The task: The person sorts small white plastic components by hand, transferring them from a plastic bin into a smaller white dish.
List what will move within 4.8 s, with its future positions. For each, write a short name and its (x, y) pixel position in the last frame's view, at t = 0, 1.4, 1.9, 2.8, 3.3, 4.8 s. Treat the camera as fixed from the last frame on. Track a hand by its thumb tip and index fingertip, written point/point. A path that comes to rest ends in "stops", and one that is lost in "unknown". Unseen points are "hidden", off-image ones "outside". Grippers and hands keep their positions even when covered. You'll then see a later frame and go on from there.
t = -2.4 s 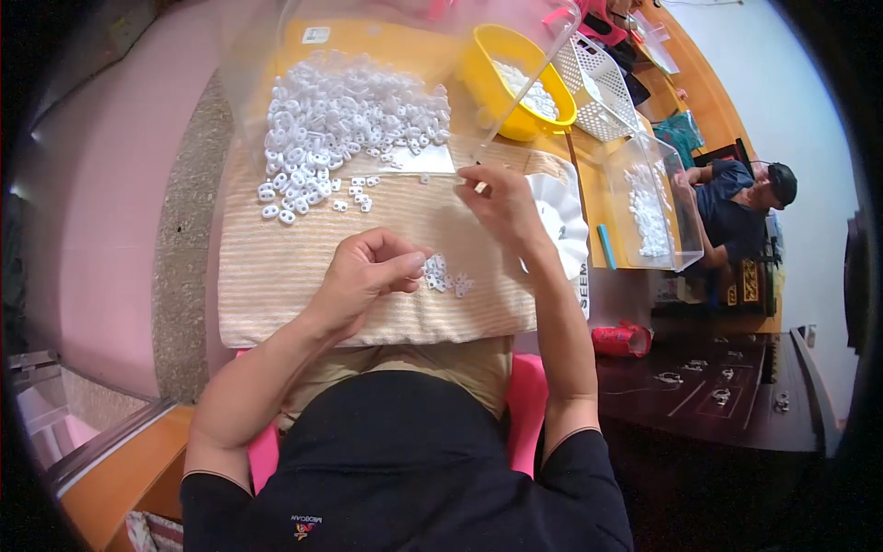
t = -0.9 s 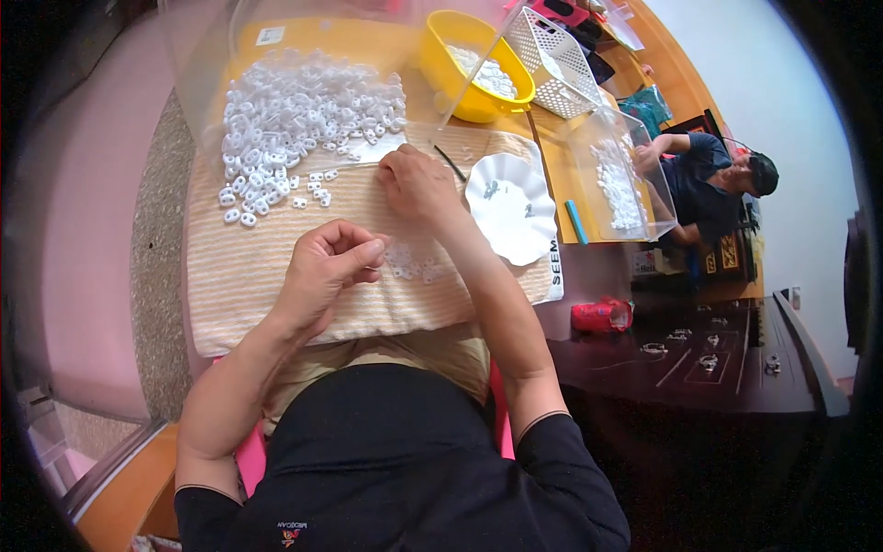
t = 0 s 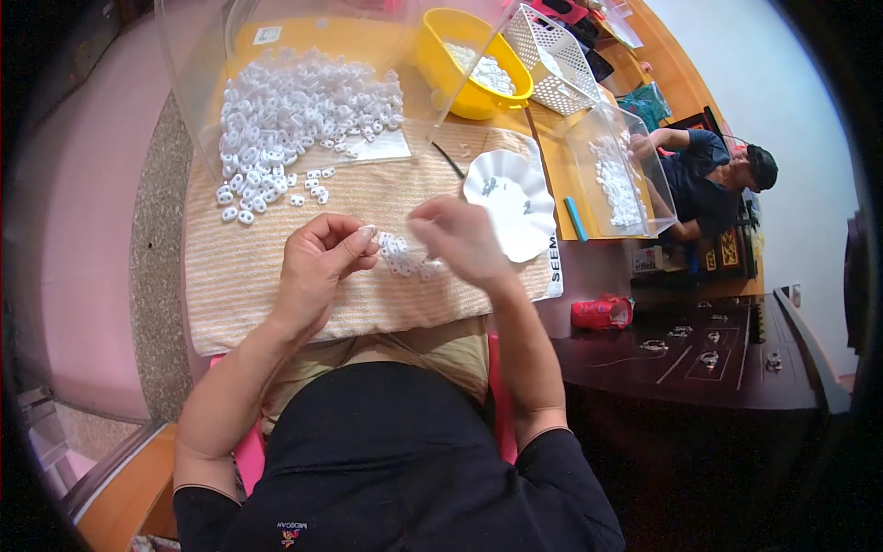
left hand: (367, 233)/(368, 229) (374, 242)/(378, 232) (380, 249)/(383, 243) (387, 258)/(391, 242) unknown
right hand: (419, 222)/(417, 223) (497, 203)/(496, 199) (396, 242)/(399, 236) (403, 247)/(398, 244) (404, 249)/(399, 246) (398, 253)/(393, 256)

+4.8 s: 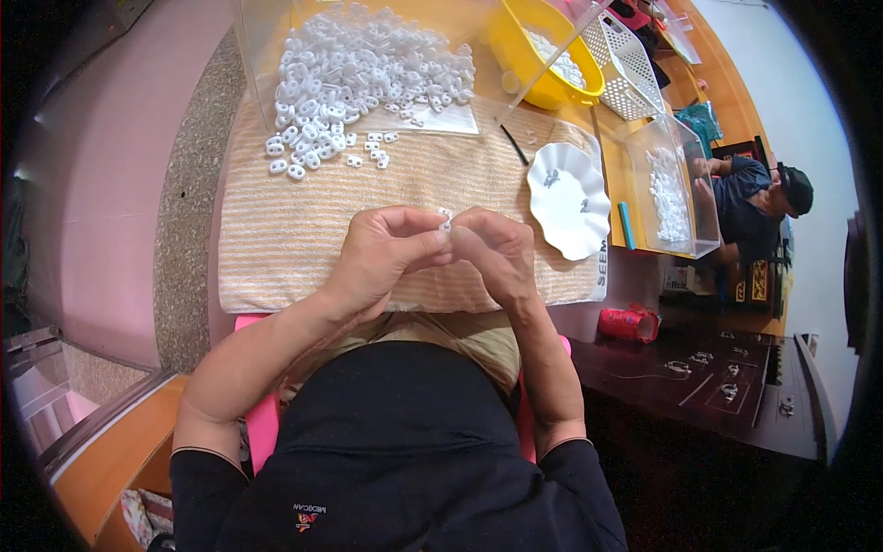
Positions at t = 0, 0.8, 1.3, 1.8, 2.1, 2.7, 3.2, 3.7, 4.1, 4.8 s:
small white plastic insert: (446, 226) (443, 220) (450, 219) (446, 213) (434, 204) (423, 205) stops
white two-hole plastic shell: hidden hidden hidden (380, 146) (406, 160) (461, 191) (467, 187) (462, 189) (455, 199) (446, 207)
left hand: (441, 233)/(445, 225) (437, 226)/(442, 215) (435, 228)/(442, 209) (434, 223)/(442, 206) (425, 211)/(432, 195) (418, 211)/(419, 198) (416, 210)/(416, 199) (414, 211)/(417, 199) (414, 210)/(418, 199) (418, 215)/(422, 205)
right hand: (455, 231)/(448, 234) (465, 219)/(453, 216) (361, 152)/(371, 146) (358, 150)/(367, 150) (420, 163)/(420, 152) (460, 203)/(457, 180) (466, 194)/(458, 179) (463, 195)/(454, 185) (456, 208)/(449, 186) (448, 222)/(441, 196)

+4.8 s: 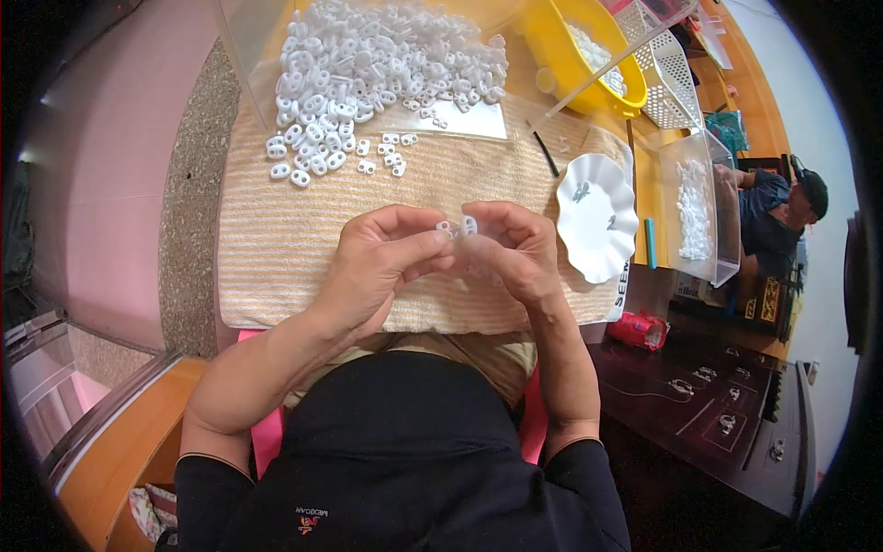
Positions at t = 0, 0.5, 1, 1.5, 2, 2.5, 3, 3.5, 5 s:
small white plastic insert: (444, 228) (447, 230) (450, 235) (454, 234) (463, 244) (463, 255) hidden hidden hidden
white two-hole plastic shell: (469, 225) (467, 229) (462, 235) (467, 234) (474, 245) (471, 256) (479, 259) hidden hidden
left hand: (438, 235)/(443, 222) (439, 239)/(444, 227) (444, 242)/(449, 229) (448, 241)/(451, 233) (460, 251)/(461, 239) (461, 261)/(456, 249) (462, 260)/(456, 258) (454, 247)/(453, 242) (444, 233)/(438, 226)
right hand: (471, 243)/(465, 211) (467, 245)/(462, 215) (461, 251)/(458, 222) (465, 252)/(460, 224) (471, 270)/(468, 233) (464, 277)/(461, 242) (478, 271)/(479, 252) (679, 118)/(685, 114) (391, 148)/(393, 143)

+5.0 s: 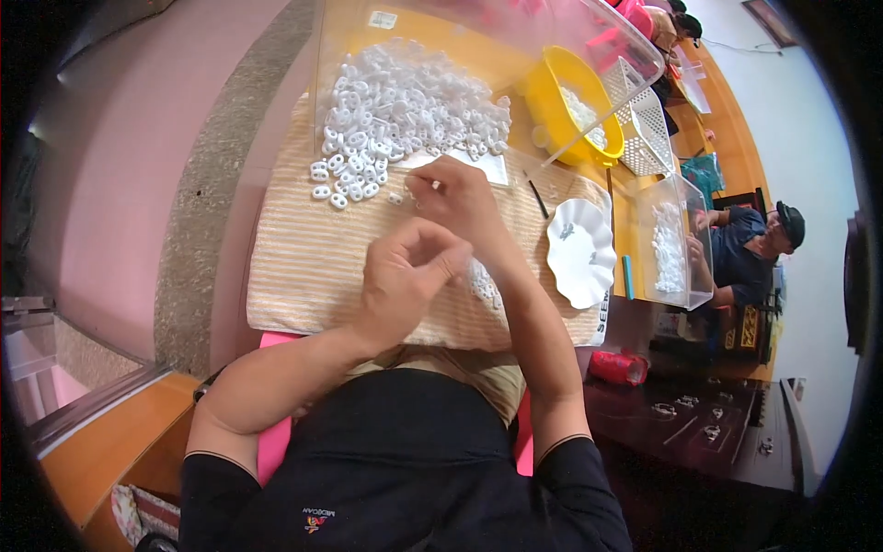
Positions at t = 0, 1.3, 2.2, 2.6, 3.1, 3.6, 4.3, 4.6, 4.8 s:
small white plastic insert: (436, 184) (475, 272) stops
left hand: (462, 252)/(457, 247) (473, 278)/(475, 263) stops
right hand: (415, 185)/(416, 181) (555, 244)/(556, 230) (569, 240)/(571, 234) (566, 255)/(566, 248) (564, 257)/(565, 253) (528, 268)/(525, 264) (486, 280)/(483, 275) stops

